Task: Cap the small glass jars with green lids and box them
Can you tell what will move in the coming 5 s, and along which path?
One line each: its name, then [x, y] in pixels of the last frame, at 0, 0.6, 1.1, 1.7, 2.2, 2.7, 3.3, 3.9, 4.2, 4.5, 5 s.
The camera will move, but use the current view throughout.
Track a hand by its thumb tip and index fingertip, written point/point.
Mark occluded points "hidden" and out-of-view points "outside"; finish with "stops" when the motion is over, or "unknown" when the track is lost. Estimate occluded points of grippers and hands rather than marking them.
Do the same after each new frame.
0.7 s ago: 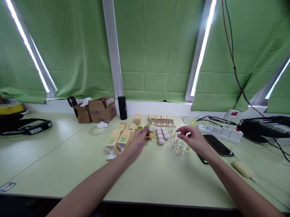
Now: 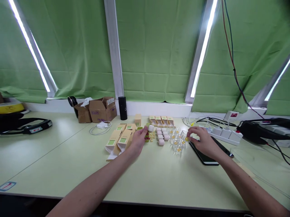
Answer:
green lid with white insert: [150, 128] [146, 126] [147, 126] [149, 128] [152, 131] [155, 132] [155, 133] [157, 133] stops
small glass jar: [186, 139] [159, 134] [154, 137] [155, 136] [156, 136] [157, 137] [157, 137] [158, 136] stops
left hand: [139, 127]/[141, 133] [135, 125]/[137, 130] [136, 127]/[137, 131] [139, 128]/[141, 131] [143, 130]/[143, 135] [145, 132]/[144, 135] [147, 134]/[146, 135] [146, 135]/[145, 130] [150, 140]/[146, 130] stops
right hand: [176, 138]/[177, 139] [155, 130]/[152, 128] [146, 144]/[148, 132] [149, 135]/[152, 132] [148, 136]/[152, 132] [148, 136]/[152, 131] [148, 139]/[149, 130] [150, 137]/[150, 130] stops

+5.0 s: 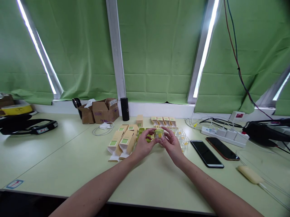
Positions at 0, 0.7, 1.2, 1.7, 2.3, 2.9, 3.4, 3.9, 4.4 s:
green lid with white insert: [159, 133] [162, 132] [158, 135] [158, 138] [158, 148] stops
small glass jar: [159, 135] [164, 134] [159, 137] [158, 141] [158, 153] stops
small tan carton with green label: [154, 121] [154, 121] [154, 121] [154, 121] [154, 121] [154, 120] [154, 120] [152, 116] [164, 121]
left hand: [149, 139]/[147, 130] [144, 133]/[143, 132] [151, 140]/[147, 131] [149, 145]/[148, 135] [151, 151]/[149, 143] [144, 132]/[147, 132] [144, 133]/[148, 131] [141, 124]/[144, 117] [138, 146]/[148, 138]
right hand: [152, 137]/[153, 129] [157, 133]/[156, 134] [152, 139]/[157, 130] [157, 137]/[159, 129] [158, 135]/[159, 130] [158, 133]/[158, 131] [157, 132]/[157, 131] [158, 131]/[158, 130] [159, 126]/[156, 128]

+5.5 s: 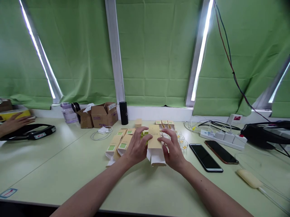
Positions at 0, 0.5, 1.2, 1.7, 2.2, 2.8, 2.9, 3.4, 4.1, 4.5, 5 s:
small tan carton with green label: [155, 145] [153, 146] [150, 139] [148, 130] [152, 134] [154, 135] [154, 135] [153, 137] [153, 138] [154, 138] [156, 137]
left hand: [140, 143]/[143, 138] [137, 147]/[138, 148] [140, 146]/[137, 134] [137, 137]/[135, 130] [140, 139]/[138, 132] [139, 140]/[137, 131] [140, 143]/[139, 133] [141, 143]/[141, 136] [142, 143]/[142, 137] [143, 144]/[143, 137] [145, 153]/[144, 133]
right hand: [154, 145]/[148, 140] [151, 147]/[147, 147] [153, 144]/[153, 135] [151, 144]/[151, 134] [149, 145]/[145, 136] [151, 142]/[148, 134] [151, 142]/[148, 134] [148, 144]/[147, 135] [147, 144]/[147, 136] [148, 144]/[147, 136] [149, 141]/[149, 134]

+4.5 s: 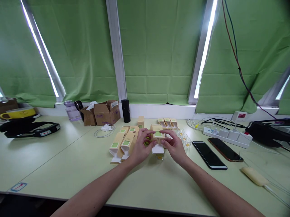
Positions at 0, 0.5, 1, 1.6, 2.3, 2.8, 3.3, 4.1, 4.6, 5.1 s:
small tan carton with green label: [158, 136] [160, 135] [157, 134] [156, 134] [156, 134] [156, 134] [156, 133] [152, 128] [149, 134] [153, 145]
left hand: [147, 141]/[146, 135] [149, 150]/[147, 130] [146, 143]/[144, 131] [145, 140]/[142, 132] [146, 141]/[143, 132] [147, 140]/[143, 133] [147, 140]/[142, 134] [141, 136]/[139, 128] [141, 136]/[137, 131] [142, 148]/[142, 139]
right hand: [151, 141]/[150, 134] [153, 138]/[153, 131] [152, 140]/[150, 132] [151, 142]/[149, 132] [150, 142]/[149, 133] [150, 141]/[149, 133] [151, 140]/[149, 134] [150, 147]/[146, 134] [151, 152]/[149, 145] [155, 155]/[153, 148]

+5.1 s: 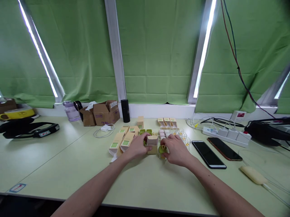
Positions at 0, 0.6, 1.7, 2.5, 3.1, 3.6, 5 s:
green lid with white insert: [162, 149] [162, 149] [166, 130] [162, 136] [158, 142] [155, 147] [156, 149]
small glass jar: [162, 154] [162, 154] [163, 133] [160, 139] [156, 145] [155, 150] hidden
small tan carton with green label: [152, 145] [153, 148] [155, 151] [156, 152] stops
left hand: [141, 148]/[142, 138] [141, 142]/[143, 145] [140, 144]/[146, 132] stops
right hand: [154, 154]/[152, 147] [154, 154]/[153, 149] [156, 135]/[156, 129] [153, 140]/[151, 134] [150, 146]/[148, 141] [149, 147]/[147, 147] [156, 137]/[152, 139]

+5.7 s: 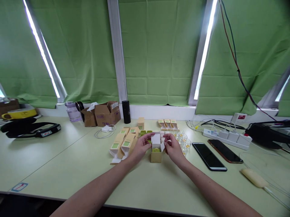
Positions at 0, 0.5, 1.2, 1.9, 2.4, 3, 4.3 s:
left hand: [144, 146]/[146, 135] [147, 147]/[146, 136] [145, 148]/[146, 136] [144, 148]/[145, 137] [145, 148]/[144, 140] [145, 148]/[143, 145] [142, 151]/[143, 151]
right hand: [154, 141]/[153, 138] [152, 143]/[153, 139] [149, 144]/[151, 140] [147, 146]/[151, 141] [147, 147]/[150, 141] [150, 147]/[150, 141] [152, 151]/[151, 151]

